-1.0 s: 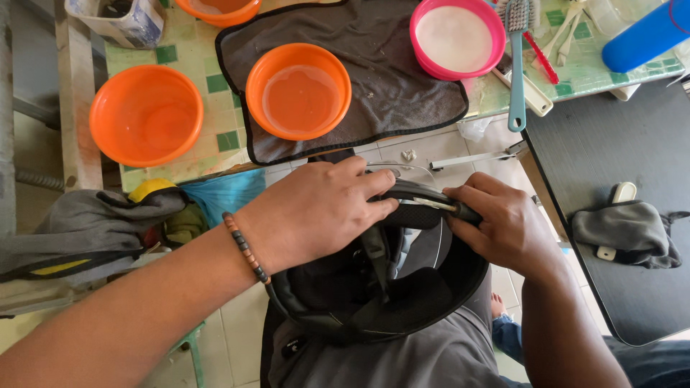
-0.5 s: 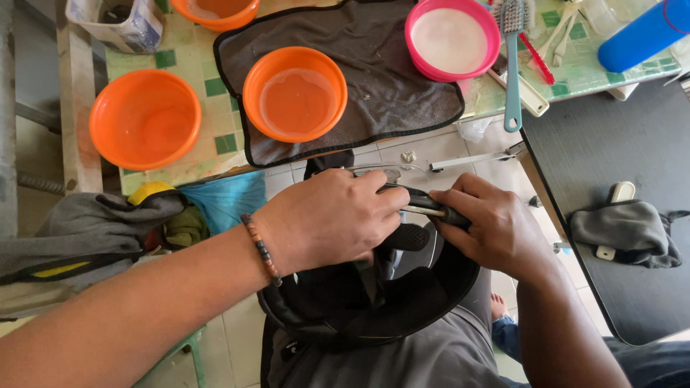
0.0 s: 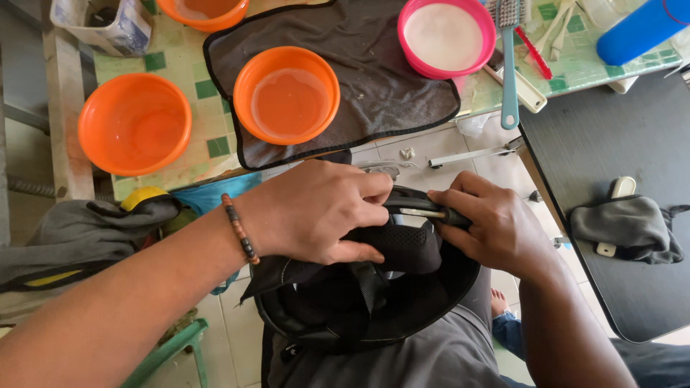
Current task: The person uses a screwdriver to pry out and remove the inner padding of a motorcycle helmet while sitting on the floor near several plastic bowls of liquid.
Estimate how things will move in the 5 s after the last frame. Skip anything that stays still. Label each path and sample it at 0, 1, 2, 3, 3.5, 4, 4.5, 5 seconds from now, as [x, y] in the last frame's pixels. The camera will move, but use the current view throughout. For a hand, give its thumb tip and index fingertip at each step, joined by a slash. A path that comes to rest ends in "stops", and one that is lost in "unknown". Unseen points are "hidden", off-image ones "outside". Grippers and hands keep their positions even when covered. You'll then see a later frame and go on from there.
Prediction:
black motorcycle helmet: [369, 266] [365, 260] [367, 254] [366, 258] [365, 259] [359, 250] [360, 255] [361, 257]
black-handled screwdriver: [442, 216] [456, 203] [387, 256] [453, 357] [475, 207] [442, 198] [442, 215] [438, 213]
black helmet cheek pad: [372, 248] [360, 228] [360, 214] [352, 221] [344, 225] [352, 212] [348, 210] [338, 156]
left hand: [382, 267]/[355, 233] [360, 221]/[369, 205] [364, 202]/[370, 198] [349, 199]/[363, 204] [343, 204]/[365, 209] [395, 272]/[407, 215] [320, 232]/[349, 191] [322, 177]/[304, 159]
right hand: [441, 231]/[432, 203] [426, 220]/[445, 196] [369, 256]/[364, 231] [429, 377]/[448, 348] [439, 250]/[459, 221] [430, 224]/[444, 221] [433, 242]/[443, 232] [427, 244]/[442, 232]

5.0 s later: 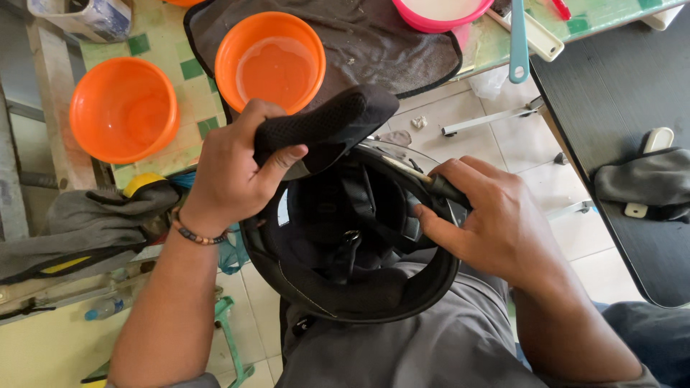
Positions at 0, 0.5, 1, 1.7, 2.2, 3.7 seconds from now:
black motorcycle helmet: [354, 234] [356, 232] [357, 239] [359, 227] [361, 230] [355, 253]
black-handled screwdriver: [433, 183] [438, 174] [426, 145] [433, 138] [431, 134] [461, 177]
black helmet cheek pad: [321, 129] [335, 118] [308, 120] [338, 144] [324, 135] [352, 224]
left hand: [305, 153]/[286, 135] [324, 138]/[298, 116] [309, 126]/[289, 115] [298, 192]/[304, 153] [295, 176]/[300, 157] [284, 235]/[301, 217]
right hand: [423, 217]/[439, 203] [440, 206]/[462, 201] [432, 182]/[459, 174] [431, 172]/[453, 166] [429, 168]/[445, 164] [438, 213]/[435, 182]

